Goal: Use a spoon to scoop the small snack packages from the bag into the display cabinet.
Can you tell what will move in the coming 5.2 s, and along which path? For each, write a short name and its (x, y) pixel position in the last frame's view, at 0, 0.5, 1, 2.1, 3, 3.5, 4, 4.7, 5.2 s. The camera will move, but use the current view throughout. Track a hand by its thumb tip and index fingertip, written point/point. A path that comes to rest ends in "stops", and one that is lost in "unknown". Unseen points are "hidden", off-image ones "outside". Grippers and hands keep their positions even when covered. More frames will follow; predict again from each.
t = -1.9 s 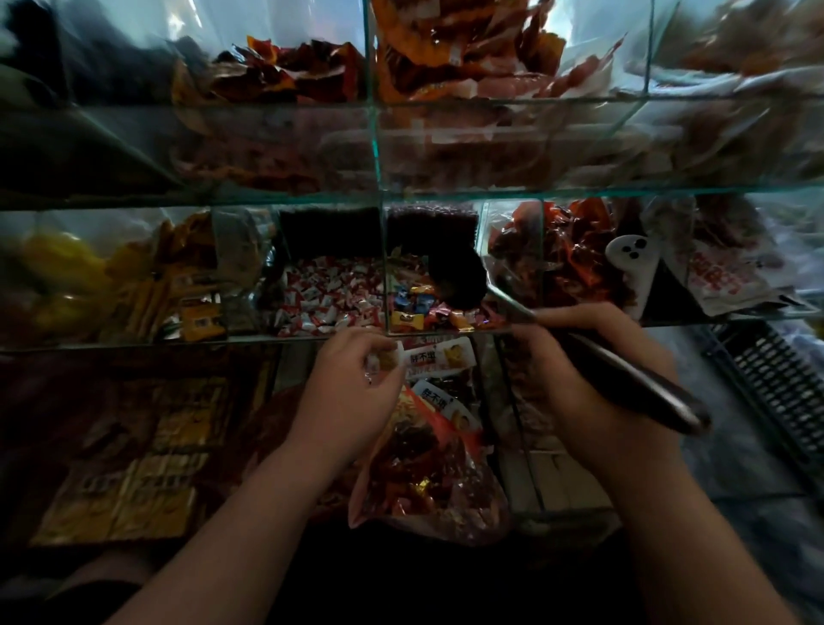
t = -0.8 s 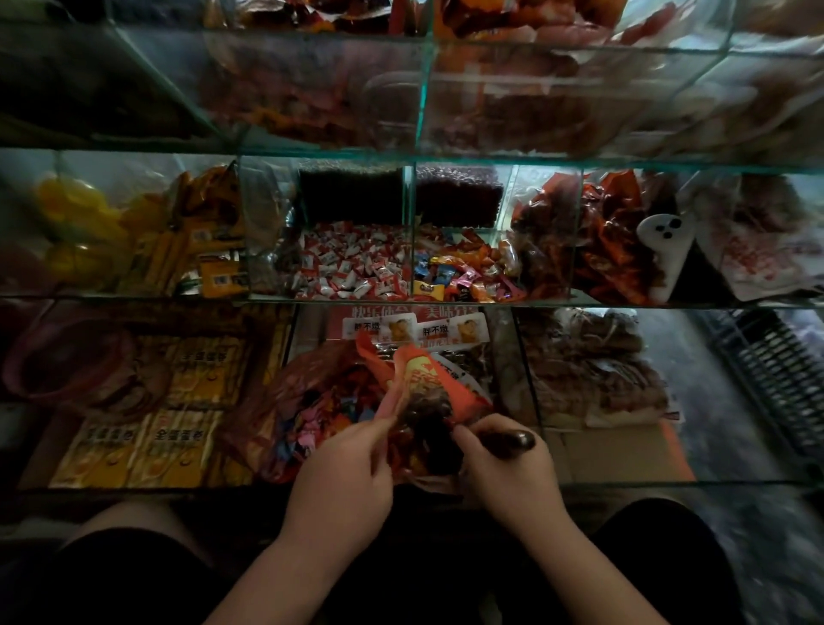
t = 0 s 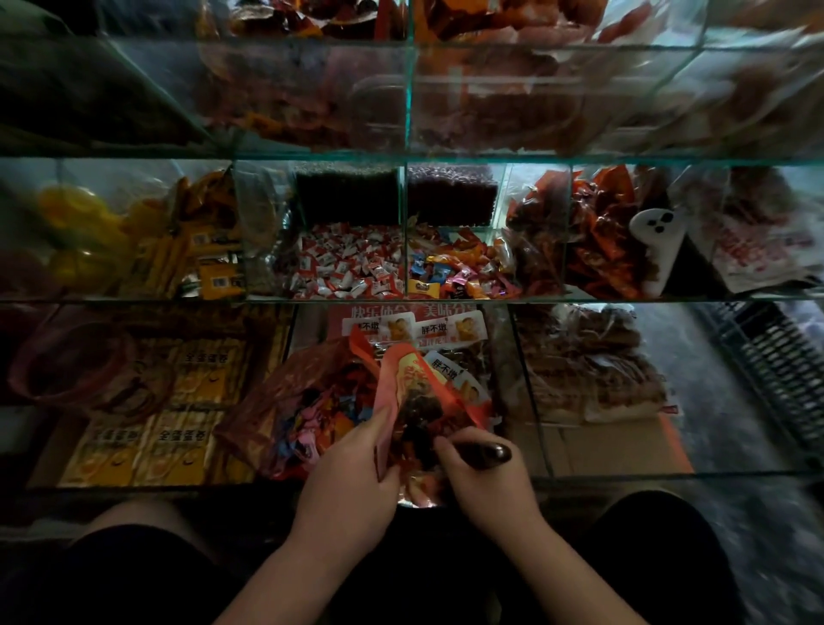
black and steel ladle: (451, 446) (521, 445) (578, 458) (611, 406) (496, 259) (512, 335) (539, 459) (449, 436) (486, 444)
orange and clear snack bag: (429, 425) (436, 430) (442, 427) (455, 431) (455, 431) (455, 431) (450, 423) (421, 415) (429, 422)
scoop of small snack packets: hidden (415, 434) (426, 425) (465, 328) (437, 249) hidden hidden hidden hidden
left hand: (399, 459)/(385, 389) (393, 456)/(383, 387) (443, 445)/(416, 384) (470, 339)/(466, 304) (424, 321)/(416, 295) (419, 361)/(420, 350) (414, 430)/(412, 406) (395, 451)/(400, 401) (381, 457)/(383, 398)
right hand: (435, 438)/(434, 447) (528, 413)/(519, 427) (612, 416)/(577, 430) (611, 402)/(624, 401) (489, 280)/(484, 265) unknown

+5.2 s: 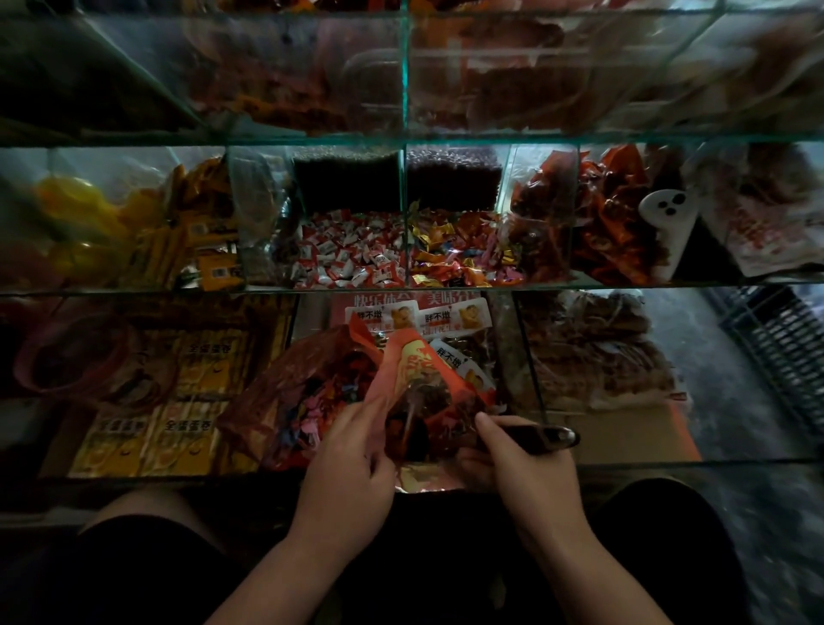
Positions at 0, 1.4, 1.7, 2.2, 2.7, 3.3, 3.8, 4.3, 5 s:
black and steel ladle: (489, 434) (617, 446) (623, 416) (606, 314) (538, 243) (638, 347) (519, 450) (456, 434) (475, 434)
orange and clear snack bag: (431, 412) (459, 425) (459, 425) (459, 425) (459, 425) (446, 417) (442, 406) (424, 404) (424, 408)
scoop of small snack packets: hidden (426, 384) (450, 350) (493, 239) (492, 238) hidden hidden hidden hidden
left hand: (383, 448)/(385, 388) (437, 402)/(412, 350) (447, 366)/(442, 319) (479, 268)/(479, 229) (452, 308)/(450, 273) (415, 403)/(404, 355) (391, 415)/(376, 415) (385, 426)/(375, 452) (367, 414)/(375, 446)
right hand: (477, 414)/(474, 416) (654, 438)/(639, 442) (664, 402)/(652, 411) (626, 297)/(621, 300) (526, 258)/(524, 251) (528, 425)/(574, 422) (507, 441)/(505, 449) (444, 438)/(436, 437) (475, 414)/(469, 416)

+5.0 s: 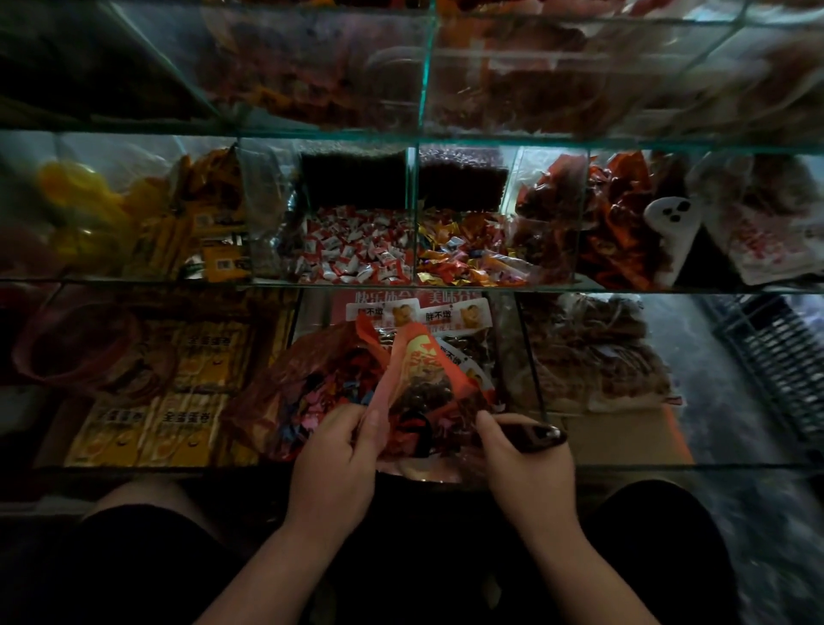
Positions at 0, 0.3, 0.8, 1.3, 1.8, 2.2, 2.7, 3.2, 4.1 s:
black and steel ladle: (479, 432) (507, 442) (558, 439) (618, 423) (667, 371) (594, 285) (556, 237) (608, 415) (464, 420)
orange and clear snack bag: (430, 405) (434, 405) (445, 404) (465, 419) (465, 419) (465, 419) (465, 419) (465, 419) (433, 408)
scoop of small snack packets: hidden (416, 428) (436, 418) (454, 383) (506, 277) (502, 226) (501, 232) hidden hidden
left hand: (373, 409)/(380, 441) (370, 409)/(380, 442) (393, 412)/(391, 393) (460, 389)/(458, 347) (496, 303)/(499, 269) (501, 238)/(498, 208) (451, 286)/(461, 276) (410, 396)/(412, 382) (396, 434)/(397, 386)
right hand: (479, 412)/(474, 413) (529, 409)/(523, 421) (603, 401)/(589, 418) (638, 413)/(631, 417) (683, 366)/(708, 371) (625, 269)/(613, 272) (545, 270)/(539, 256) (589, 370)/(617, 366) (454, 403)/(460, 420)

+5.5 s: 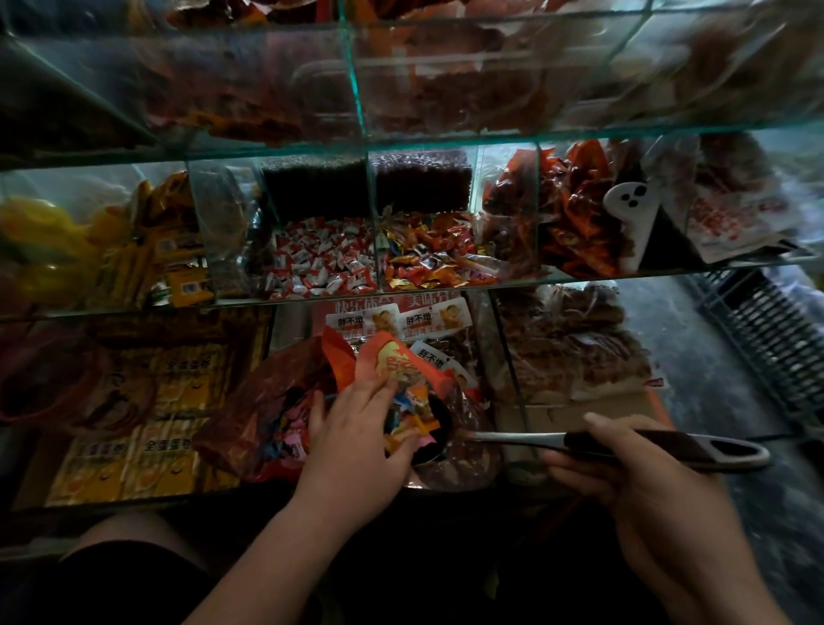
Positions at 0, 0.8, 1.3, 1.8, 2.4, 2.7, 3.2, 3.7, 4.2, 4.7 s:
black and steel ladle: (566, 441) (587, 417) (606, 290) (482, 205) (564, 337) (575, 418) (435, 439) (447, 427) (455, 428) (509, 440)
orange and clear snack bag: (425, 419) (425, 419) (425, 419) (425, 419) (425, 419) (425, 419) (412, 406) (413, 413) (417, 419) (421, 417)
scoop of small snack packets: (412, 423) (427, 373) (466, 239) (443, 224) hidden hidden hidden hidden hidden hidden
left hand: (420, 426)/(396, 368) (431, 372)/(417, 320) (476, 246)/(457, 210) (425, 279)/(401, 244) (398, 361)/(387, 326) (394, 404)/(383, 367) (374, 426)/(370, 386) (378, 435)/(367, 385) (376, 432)/(366, 381) (376, 428)/(362, 375)
right hand: (575, 425)/(581, 447) (592, 396)/(626, 433) (637, 269)/(640, 276) (465, 231)/(461, 219) (581, 333)/(563, 328) (639, 423)/(600, 414) (418, 464)/(418, 441) (437, 416)/(446, 430) (440, 416)/(446, 431) (530, 411)/(523, 432)

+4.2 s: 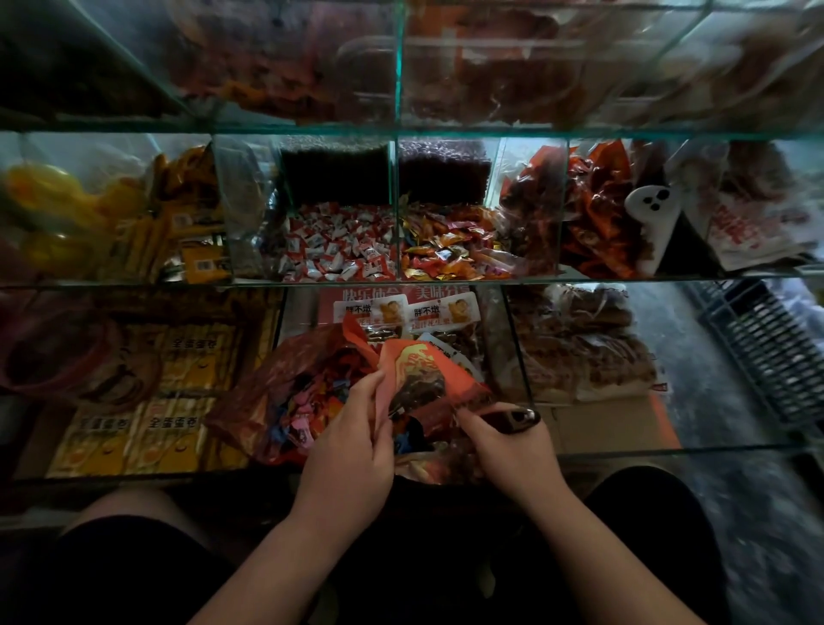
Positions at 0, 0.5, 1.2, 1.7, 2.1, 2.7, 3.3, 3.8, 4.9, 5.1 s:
black and steel ladle: (470, 420) (525, 435) (619, 446) (639, 399) (613, 286) (508, 200) (597, 439) (455, 416) (508, 420) (516, 433)
orange and clear snack bag: (433, 408) (438, 407) (451, 412) (451, 412) (451, 412) (451, 412) (447, 416) (415, 396) (430, 407) (432, 407)
scoop of small snack packets: hidden (419, 420) (451, 391) (466, 334) (470, 238) (455, 219) hidden hidden hidden hidden
left hand: (391, 420)/(384, 368) (393, 415)/(381, 361) (462, 392)/(443, 341) (458, 337)/(456, 295) (474, 234)/(460, 197) (436, 270)/(427, 233) (394, 390)/(394, 372) (379, 426)/(396, 403) (378, 439)/(381, 383) (383, 434)/(384, 381)
right hand: (456, 407)/(460, 423) (548, 407)/(540, 427) (673, 427)/(628, 438) (688, 381)/(645, 393) (657, 264)/(613, 282) (501, 218)/(498, 209) (599, 443)/(606, 456) (443, 425)/(444, 410) (518, 381)/(507, 408) (543, 400)/(530, 433)

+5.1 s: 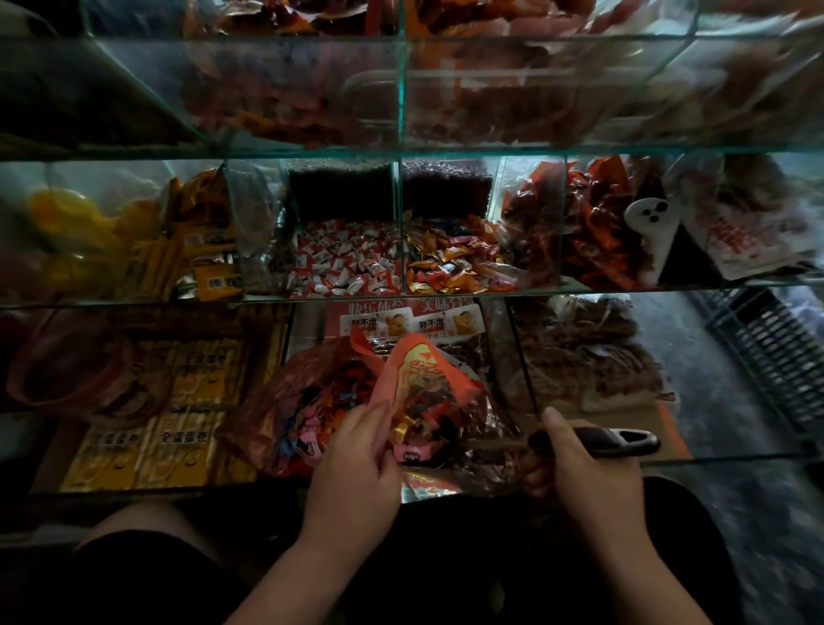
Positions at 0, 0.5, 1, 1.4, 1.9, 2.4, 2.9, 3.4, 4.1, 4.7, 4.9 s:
black and steel ladle: (521, 443) (579, 451) (619, 434) (655, 379) (550, 243) (480, 223) (628, 445) (462, 438) (474, 435) (470, 446) (484, 444)
orange and clear snack bag: (438, 419) (452, 420) (452, 420) (452, 420) (452, 420) (452, 420) (456, 431) (430, 412) (432, 425) (426, 425) (433, 423)
scoop of small snack packets: (420, 438) (435, 427) (451, 401) (481, 320) (471, 215) (437, 228) hidden hidden hidden hidden hidden
left hand: (390, 446)/(390, 393) (429, 438)/(422, 383) (461, 394)/(452, 357) (482, 319)/(471, 284) (420, 266)/(400, 236) (408, 288)/(402, 261) (405, 423)/(404, 400) (385, 436)/(398, 399) (389, 454)/(404, 407) (386, 448)/(393, 404) (384, 443)/(390, 399)
right hand: (547, 410)/(535, 444) (631, 410)/(592, 426) (647, 404)/(625, 436) (689, 361)/(660, 376) (558, 223)/(539, 224) (471, 244)/(467, 237) (705, 475)/(641, 435) (457, 431)/(456, 438) (470, 459)/(471, 445) (474, 431)/(470, 437) (507, 422)/(502, 433)

